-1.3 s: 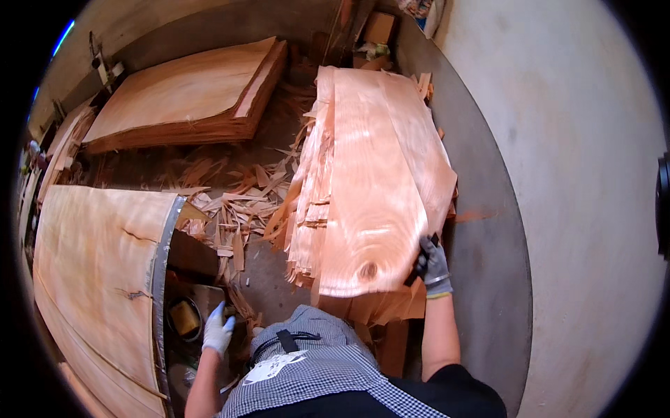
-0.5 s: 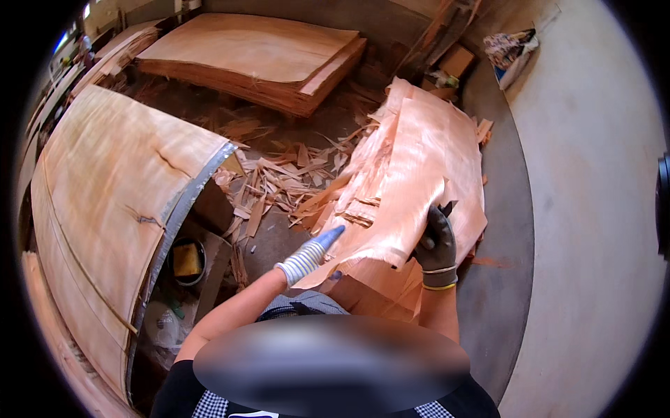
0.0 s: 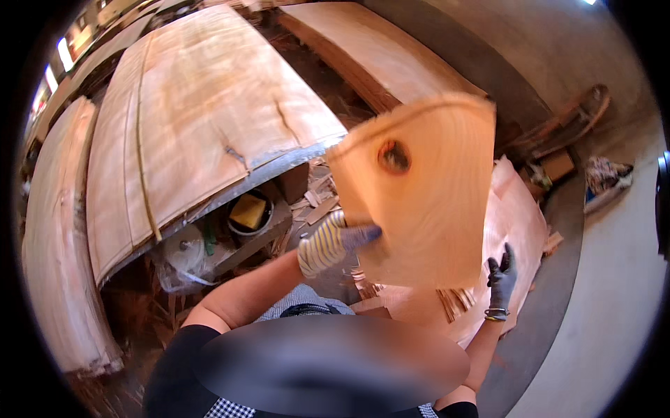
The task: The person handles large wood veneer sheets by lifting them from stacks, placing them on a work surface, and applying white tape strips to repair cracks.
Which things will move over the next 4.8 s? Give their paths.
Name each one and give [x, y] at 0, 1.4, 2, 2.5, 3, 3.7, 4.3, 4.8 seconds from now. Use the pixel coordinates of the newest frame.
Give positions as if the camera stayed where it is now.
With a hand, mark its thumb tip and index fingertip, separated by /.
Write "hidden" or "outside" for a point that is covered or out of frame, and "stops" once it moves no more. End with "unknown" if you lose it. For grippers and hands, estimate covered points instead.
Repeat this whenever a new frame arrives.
long reddish veneer offcut: [424, 193] [239, 108] [242, 106] [243, 101] [253, 84] [251, 112] [248, 101] [242, 118]
black utility knife: hidden [288, 90] [316, 163] [330, 145] [344, 172] [330, 174] [317, 156] [309, 162]
left hand: [374, 229]/[384, 219] [196, 81]/[194, 76] [196, 65]/[199, 60] [190, 62]/[193, 64] [211, 57]/[212, 62] [221, 116]/[217, 118] [218, 83]/[213, 80] [204, 102]/[199, 93]
right hand: [490, 261]/[504, 247] [281, 92]/[287, 90] [308, 168]/[320, 157] [319, 136]/[321, 135] [330, 162]/[334, 163] [316, 167]/[317, 166] [303, 151]/[305, 153] [299, 165]/[304, 166]

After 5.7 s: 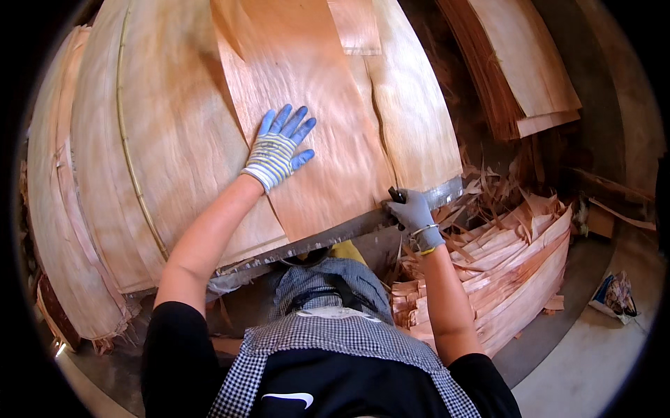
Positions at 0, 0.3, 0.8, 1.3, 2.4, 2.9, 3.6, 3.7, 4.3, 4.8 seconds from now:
long reddish veneer offcut: [298, 94] [302, 90] [299, 85] [296, 65] [285, 44] [295, 63] [295, 63] [295, 63] [295, 63] [288, 42]
black utility knife: [397, 196] [401, 197] [315, 193] [274, 135] [281, 112] [350, 149] [396, 204] [415, 239] [362, 187] [370, 203]
left hand: [308, 143]/[311, 113] [310, 148]/[316, 117] [299, 134]/[309, 112] [256, 98]/[262, 80] [272, 119]/[265, 81] [294, 124]/[299, 88] [361, 190]/[379, 170] [362, 192]/[380, 174] [352, 150]/[358, 124] [371, 198]/[384, 162]
right hand: [386, 202]/[391, 201] [392, 203]/[397, 200] [312, 199]/[316, 186] [274, 143]/[287, 141] [299, 121]/[301, 114] [366, 159]/[366, 153] [405, 220]/[408, 213] [415, 257]/[418, 248] [377, 175]/[382, 150] [323, 27]/[334, 18]

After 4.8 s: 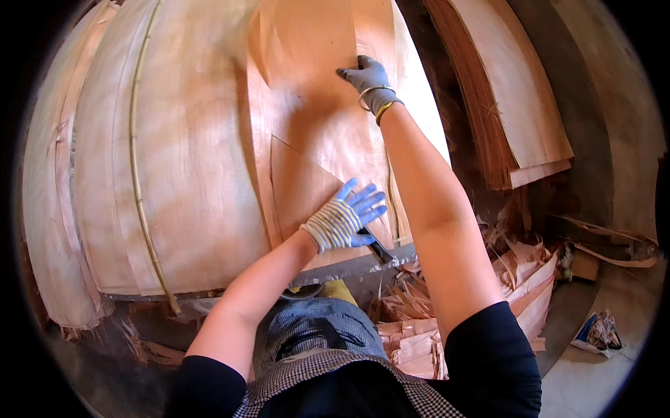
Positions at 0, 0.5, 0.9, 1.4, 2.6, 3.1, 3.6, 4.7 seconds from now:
long reddish veneer offcut: [309, 78] [473, 67] [552, 296] [470, 372] [492, 352] stops
triangular veneer patch: [304, 193] [302, 194] [310, 209] stops
white tape strip: hidden hidden hidden hidden [215, 311] [232, 322] [263, 320] [357, 276]
left hand: [368, 241]/[383, 207] [374, 236]/[391, 212] [340, 333]/[361, 323] [341, 366]/[349, 355] [218, 315]/[220, 309] [265, 365]/[270, 358] [266, 325]/[266, 313] [336, 315]/[327, 287]
right hand: [342, 67]/[352, 59] [591, 110]/[584, 97] [536, 371]/[539, 361] outside [348, 358]/[347, 351] [225, 354]/[224, 347] [283, 334]/[285, 330] [423, 295]/[425, 293]

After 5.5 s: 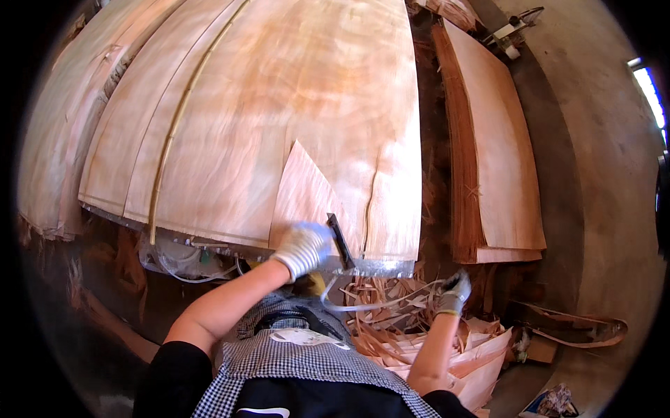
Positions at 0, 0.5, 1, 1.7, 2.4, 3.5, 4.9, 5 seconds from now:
white tape strip: [382, 303] [370, 203] [339, 184] [299, 156] [395, 201] [381, 219] [406, 250] [386, 254]
left hand: [332, 252]/[330, 245] [370, 201]/[362, 166] [334, 174]/[334, 175] [294, 169]/[285, 149] [308, 174]/[307, 157] [376, 284]/[381, 256] [336, 212]/[335, 199] [302, 224]/[299, 211]
right hand: [453, 265]/[453, 271] [396, 153]/[359, 164] [348, 186]/[343, 185] [303, 156]/[314, 161] [398, 173]/[395, 175] [387, 217]/[385, 218] [387, 219]/[384, 217] [381, 238]/[376, 237]

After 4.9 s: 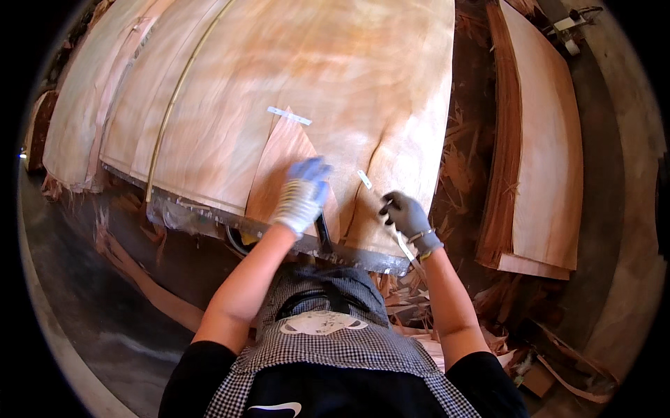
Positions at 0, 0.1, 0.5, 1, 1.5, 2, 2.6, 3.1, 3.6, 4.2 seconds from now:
black utility knife: [322, 232] [322, 232] [319, 229] [348, 240] [265, 184] [286, 194] [307, 203] [323, 226] [343, 221] [368, 222]
white tape strip: [403, 246] [376, 245] [350, 233] [374, 263] [250, 199] [268, 209] [268, 211] [279, 223] [286, 217] [309, 220]
left hand: [323, 188]/[324, 173] [282, 196]/[282, 182] [320, 230]/[323, 229] [307, 259]/[315, 251] [249, 216]/[238, 191] [247, 214]/[237, 192] [256, 221]/[245, 196] [254, 222]/[243, 196] [256, 223]/[242, 195] [287, 227]/[278, 202]
right hand: [387, 204]/[385, 201] [374, 225]/[370, 223] [356, 233]/[354, 234] [334, 246]/[330, 242] [262, 202]/[273, 200] [280, 213]/[286, 212] [302, 222]/[306, 220] [319, 244]/[322, 241] [338, 236]/[343, 237] [361, 234]/[372, 233]

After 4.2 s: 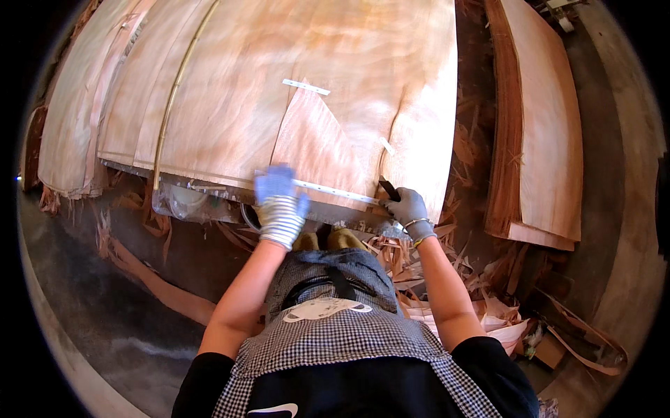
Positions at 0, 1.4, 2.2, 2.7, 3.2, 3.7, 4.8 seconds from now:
black utility knife: [389, 191] [394, 149] [367, 221] [377, 248] [241, 264] [260, 307] [279, 234]
white tape strip: [333, 191] [302, 184] [302, 186] [302, 186] [302, 186] [302, 186] [324, 189]
long bamboo stick: [176, 84] [176, 84] [176, 84] [189, 49] [195, 104] [126, 198] [270, 196]
large cracked veneer sheet: [309, 52] [309, 52] [309, 52] [309, 52] [309, 52] [294, 22] [304, 10]
left hand: [310, 200]/[299, 175] [361, 189]/[362, 166] [163, 194]/[153, 173] [185, 182]/[179, 166] [187, 192]/[195, 191] [148, 140]/[140, 132] [148, 145]/[152, 143]
right hand: [385, 203]/[394, 202] [394, 160]/[396, 160] [352, 215]/[359, 214] [360, 236]/[365, 234] [226, 273]/[235, 255] [252, 312]/[256, 301] [265, 232]/[267, 238]

